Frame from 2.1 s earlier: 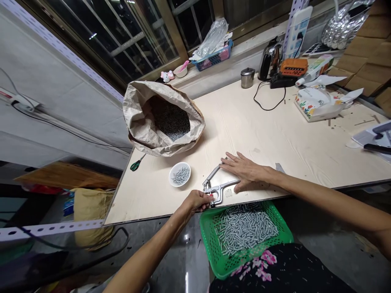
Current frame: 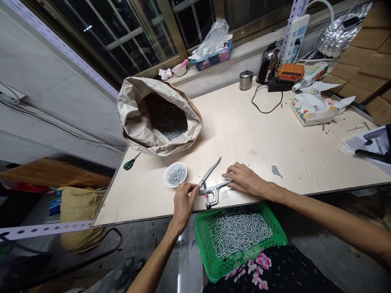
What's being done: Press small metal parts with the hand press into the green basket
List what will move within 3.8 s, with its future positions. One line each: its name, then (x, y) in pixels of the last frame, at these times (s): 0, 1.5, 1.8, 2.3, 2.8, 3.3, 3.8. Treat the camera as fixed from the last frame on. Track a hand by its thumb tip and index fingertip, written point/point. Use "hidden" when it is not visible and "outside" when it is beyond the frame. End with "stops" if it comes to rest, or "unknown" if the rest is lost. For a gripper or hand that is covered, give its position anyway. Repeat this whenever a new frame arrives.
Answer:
small metal part: hidden hidden hidden hidden (196, 193) (203, 201) (205, 202)
left hand: (198, 186)/(200, 188) (240, 199)/(234, 183) (198, 183)/(200, 177) (175, 170)/(176, 172) (196, 191)/(198, 192) (203, 200)/(204, 202) (207, 201)/(203, 208)
right hand: (228, 184)/(223, 177) (214, 167)/(215, 171) (217, 171)/(212, 171) (223, 186)/(220, 188) (225, 187)/(221, 189) (227, 191)/(220, 192) (226, 186)/(227, 190)

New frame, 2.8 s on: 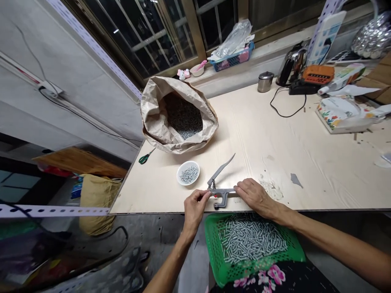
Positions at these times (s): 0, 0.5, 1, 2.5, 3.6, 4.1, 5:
silver hand press pliers: (222, 190) (223, 192) (224, 192) (235, 184) (220, 192) stops
small metal part: (209, 193) (216, 201) (217, 203) hidden hidden hidden hidden
left hand: (210, 191)/(211, 192) (215, 200)/(216, 202) (219, 202)/(214, 209) (237, 192)/(237, 178) (248, 210)/(247, 196) (212, 198)/(210, 203) (190, 171)/(191, 174)
right hand: (239, 190)/(234, 192) (241, 194)/(233, 194) (240, 189)/(240, 193) (243, 192)/(240, 178) (234, 168)/(233, 173) stops

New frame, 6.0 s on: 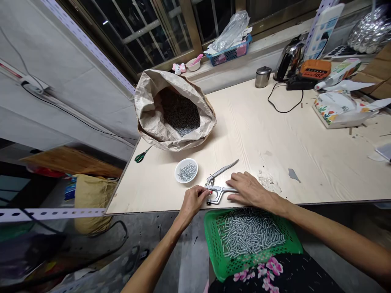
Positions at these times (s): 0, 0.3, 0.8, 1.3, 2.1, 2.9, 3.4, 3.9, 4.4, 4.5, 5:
silver hand press pliers: (219, 188) (219, 188) (220, 188) (219, 190) (220, 189) (231, 184) (222, 187) (215, 188) (219, 191) (218, 190) (217, 182)
left hand: (209, 190)/(210, 194) (212, 194)/(212, 198) (213, 196)/(212, 200) (213, 198)/(211, 202) (214, 197)/(210, 204) (232, 188)/(233, 178) (217, 182)/(215, 175) (242, 204)/(240, 188) (212, 195)/(208, 199) (212, 196)/(208, 201) (211, 190)/(210, 200)
right hand: (230, 190)/(231, 187) (234, 187)/(234, 192) (235, 187)/(235, 192) (235, 190)/(234, 194) (233, 197)/(224, 169) (236, 187)/(236, 180) (237, 179)/(233, 165) (232, 165)/(230, 169) (235, 193)/(233, 188) (234, 191)/(234, 190) (231, 182)/(233, 185)

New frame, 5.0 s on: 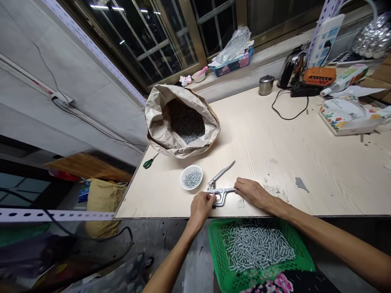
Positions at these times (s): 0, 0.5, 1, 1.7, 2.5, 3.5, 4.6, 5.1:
silver hand press pliers: (221, 190) (221, 191) (220, 191) (222, 193) (223, 195) (231, 192) (217, 191) (220, 193)
small metal part: hidden hidden (196, 181) (213, 202) (216, 207) hidden hidden hidden
left hand: (216, 198)/(214, 207) (191, 178)/(190, 180) (198, 182)/(198, 183) (213, 200)/(215, 203) (219, 205)/(213, 214) (235, 201)/(231, 182) (245, 208)/(247, 201) (211, 196)/(207, 200)
right hand: (236, 189)/(238, 193) (236, 190)/(237, 193) (237, 190)/(239, 195) (240, 195)/(240, 199) (240, 202)/(228, 173) (239, 200)/(235, 186) (240, 169)/(239, 173) (234, 204)/(234, 198)

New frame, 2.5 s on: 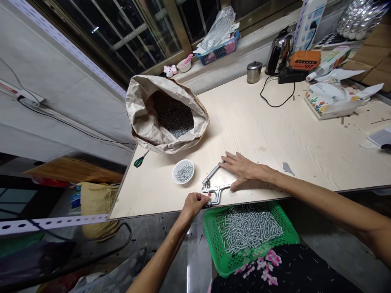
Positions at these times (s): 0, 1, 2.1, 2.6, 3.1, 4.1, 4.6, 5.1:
silver hand press pliers: (216, 186) (223, 183) (210, 183) stops
small metal part: hidden hidden hidden hidden hidden hidden (184, 170) (203, 190)
left hand: (212, 196)/(207, 205) (227, 191)/(222, 173) (237, 196)/(239, 189) (204, 189)/(201, 193) (209, 200)/(209, 199) (185, 171)/(187, 172) (182, 170)/(184, 171) (203, 189)/(203, 190)
right hand: (232, 191)/(220, 165) (231, 189)/(227, 177) (231, 160)/(231, 164) (226, 193)/(226, 188) (227, 179)/(228, 181) (226, 179)/(228, 181) (226, 179)/(228, 181) (226, 179)/(229, 184)

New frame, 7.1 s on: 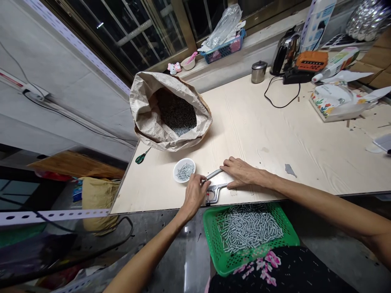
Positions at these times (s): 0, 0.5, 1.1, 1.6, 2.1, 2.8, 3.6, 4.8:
silver hand press pliers: (214, 186) (223, 179) (210, 185) (217, 185) (213, 185) (213, 186) (213, 184) (215, 187)
small metal part: hidden hidden hidden hidden hidden hidden (200, 184) (209, 198)
left hand: (210, 181)/(207, 180) (228, 184)/(225, 176) (237, 195)/(237, 184) (214, 187)/(212, 185) (196, 191)/(196, 193) (188, 172)/(189, 176) (201, 184)/(201, 183) (213, 197)/(207, 201)
right hand: (228, 187)/(224, 172) (229, 181)/(229, 175) (232, 168)/(229, 165) (229, 160)/(228, 163) (230, 161)/(229, 164) (229, 161)/(227, 163) (220, 184)/(222, 187) (223, 190)/(221, 176)

